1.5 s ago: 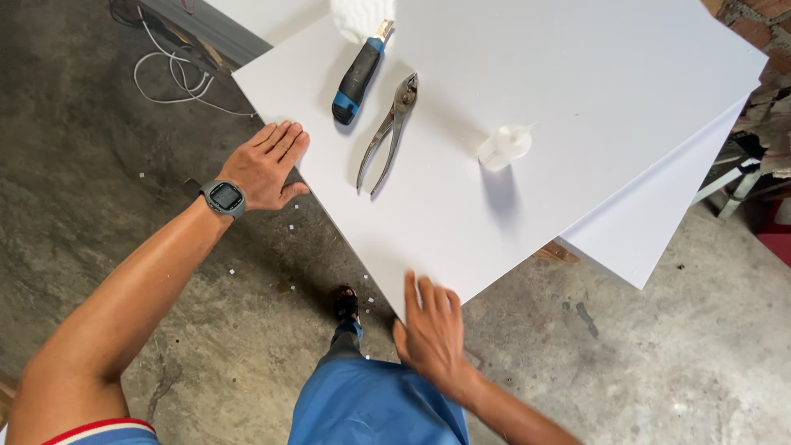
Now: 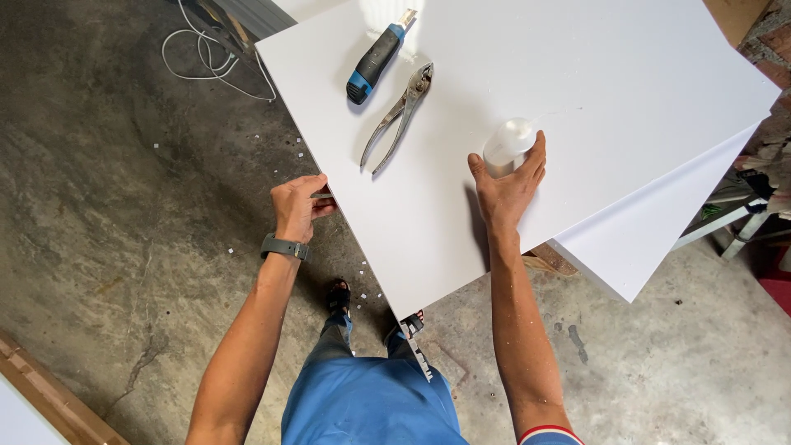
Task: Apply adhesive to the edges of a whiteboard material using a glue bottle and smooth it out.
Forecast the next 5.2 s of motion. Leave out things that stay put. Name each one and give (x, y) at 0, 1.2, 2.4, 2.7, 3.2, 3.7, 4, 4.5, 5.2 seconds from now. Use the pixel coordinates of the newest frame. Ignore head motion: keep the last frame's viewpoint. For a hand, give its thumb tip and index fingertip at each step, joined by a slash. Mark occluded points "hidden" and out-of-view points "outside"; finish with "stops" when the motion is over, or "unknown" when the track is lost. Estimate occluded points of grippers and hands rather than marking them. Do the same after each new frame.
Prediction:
translucent glue bottle: (508, 146) (412, 220) (381, 167) stops
left hand: (320, 177)/(325, 178) (372, 218)/(327, 177) (353, 188)/(306, 139) (351, 188)/(308, 145) stops
right hand: (467, 157)/(541, 134) (397, 234)/(411, 198) (370, 164)/(384, 158) (368, 164)/(382, 158) (367, 163)/(381, 158) (368, 163)/(379, 159) (368, 160)/(378, 158) stops

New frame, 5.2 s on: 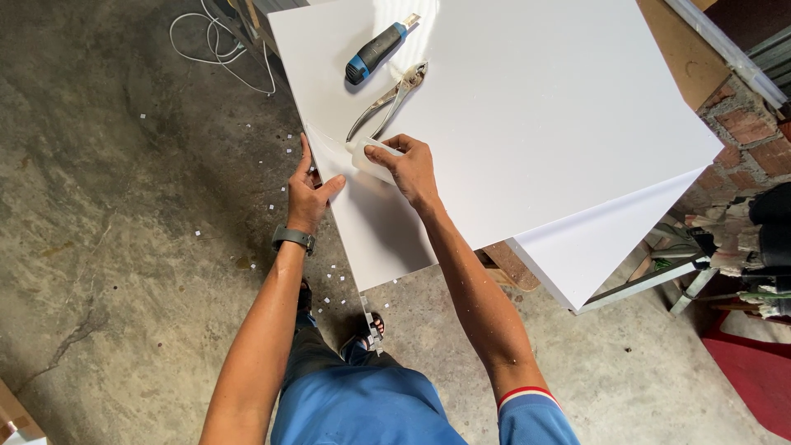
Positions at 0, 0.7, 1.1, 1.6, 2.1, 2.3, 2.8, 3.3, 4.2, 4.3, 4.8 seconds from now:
translucent glue bottle: (377, 158) (378, 165) (378, 170) (382, 171) (386, 177) (398, 178) (505, 125) (517, 104) stops
left hand: (341, 178)/(303, 134) (343, 176)/(305, 133) (339, 173)/(303, 134) (347, 185)/(304, 133) (343, 184)/(301, 129) (343, 185)/(299, 128) (337, 182)/(305, 131) (327, 148)/(310, 123) (330, 128)/(354, 84) (328, 123)/(353, 84) (317, 95)/(344, 68)
right hand: (369, 149)/(377, 153) (369, 155)/(378, 157) (370, 160)/(378, 162) (373, 162)/(382, 163) (377, 169)/(384, 170) (390, 171)/(395, 166) (482, 125)/(518, 116) (387, 196)/(445, 169) (344, 165)/(397, 157) (346, 164)/(397, 156) (344, 178)/(398, 164)

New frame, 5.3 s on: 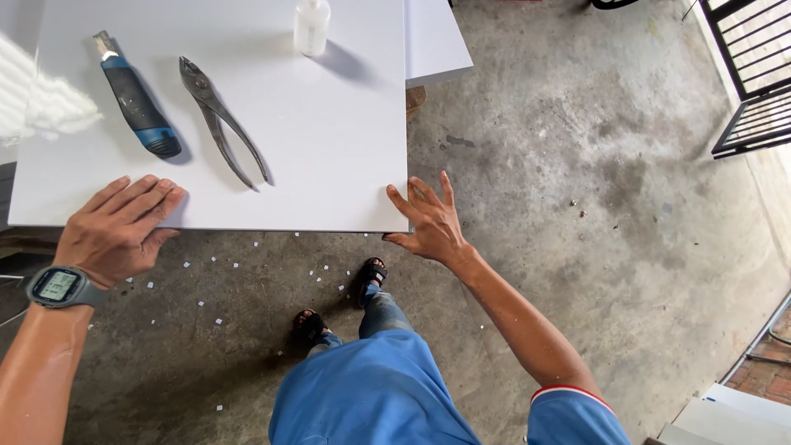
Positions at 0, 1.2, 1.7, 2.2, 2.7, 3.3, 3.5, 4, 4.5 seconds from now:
translucent glue bottle: (311, 27) (308, 55) (326, 86) (432, 127) (418, 115) (325, 52) (314, 46) (433, 122) (340, 54)
left hand: (173, 233)/(178, 194) (461, 244)/(406, 270) (438, 262)/(412, 277) (417, 264)/(401, 277) (419, 262)/(398, 276) (405, 244)/(391, 279) (402, 234)/(396, 276) (407, 253)/(406, 280) (409, 246)/(396, 273)
right hand: (385, 243)/(390, 185) (309, 102)/(288, 24) (327, 113)/(304, 76) (437, 146)/(399, 134) (416, 136)/(386, 133) (325, 84)/(295, 47) (316, 79)/(288, 43) (428, 144)/(395, 145) (341, 85)/(305, 59)

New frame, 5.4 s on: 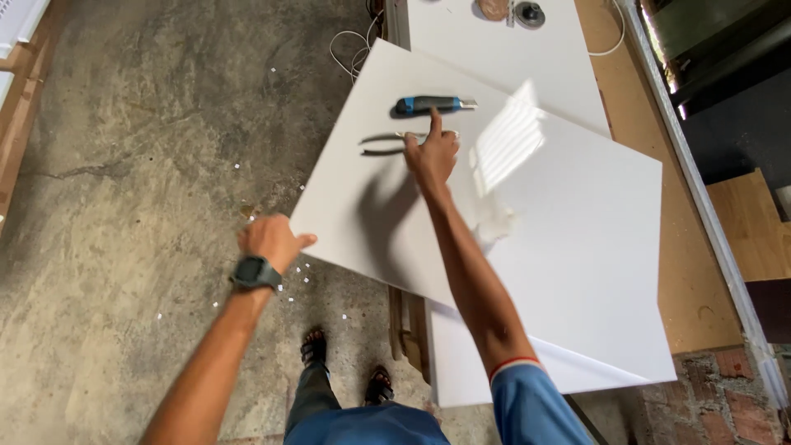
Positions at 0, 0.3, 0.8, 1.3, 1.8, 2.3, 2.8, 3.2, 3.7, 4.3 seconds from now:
blue and black utility knife: (430, 105) (425, 105) (430, 127) (444, 129) stops
large white board: (488, 210) (475, 206) (482, 227) (481, 220) (485, 215) stops
left hand: (310, 240)/(285, 248) (304, 250)/(277, 234) (355, 192)/(341, 132) (353, 183)/(347, 126) (357, 179)/(351, 136) (356, 175)/(349, 142) (353, 173)/(348, 139) (354, 163)/(352, 119) (355, 164)/(354, 124) (356, 162)/(353, 129)
right hand: (407, 138)/(435, 110) (409, 92)/(436, 98) (419, 136)/(454, 123) (416, 142)/(455, 131) (422, 144)/(459, 134) (424, 141)/(462, 133) stops

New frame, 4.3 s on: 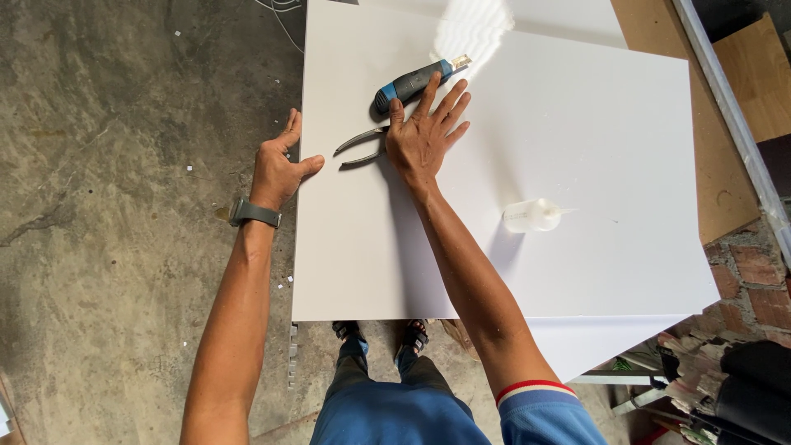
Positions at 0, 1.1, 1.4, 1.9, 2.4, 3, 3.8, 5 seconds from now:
blue and black utility knife: (415, 84) (415, 84) (415, 84) (415, 84) (415, 84) (415, 84) (415, 84) (436, 120)
large white board: (494, 173) (494, 173) (494, 173) (498, 171) (550, 170) (497, 170) (503, 185) (503, 185)
left hand: (324, 160)/(302, 114) (299, 125)/(330, 135) (305, 127)/(325, 127) (334, 159)/(314, 122) (337, 171)/(329, 135) (322, 155)/(309, 120) (336, 242)/(319, 206) (325, 347)/(309, 331)
right hand: (391, 100)/(438, 72) (399, 101)/(447, 73) (400, 101)/(444, 69) (349, 164)/(328, 138) (352, 162)/(332, 140) (335, 152)/(319, 129) (384, 233)/(374, 193) (384, 107)/(415, 97)

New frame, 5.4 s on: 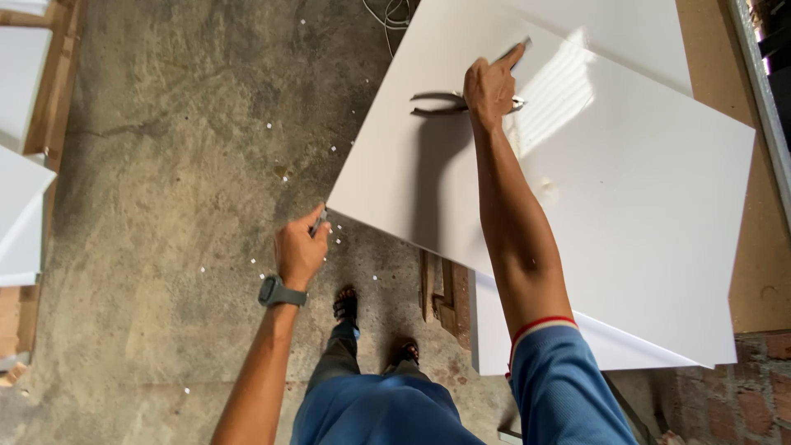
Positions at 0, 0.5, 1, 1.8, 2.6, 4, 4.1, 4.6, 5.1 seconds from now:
blue and black utility knife: (507, 61) (380, 193) (367, 157) (358, 154) stops
left hand: (327, 224)/(320, 204) (329, 181)/(325, 177) (322, 132)/(319, 133) (322, 139)/(322, 143) (321, 140)/(317, 136) (319, 141)/(316, 147) stops
right hand: (484, 67)/(521, 49) (376, 218)/(370, 203) (354, 163)/(356, 166) (346, 166)/(352, 152) (347, 165)/(353, 149) (350, 167)/(350, 153) stops

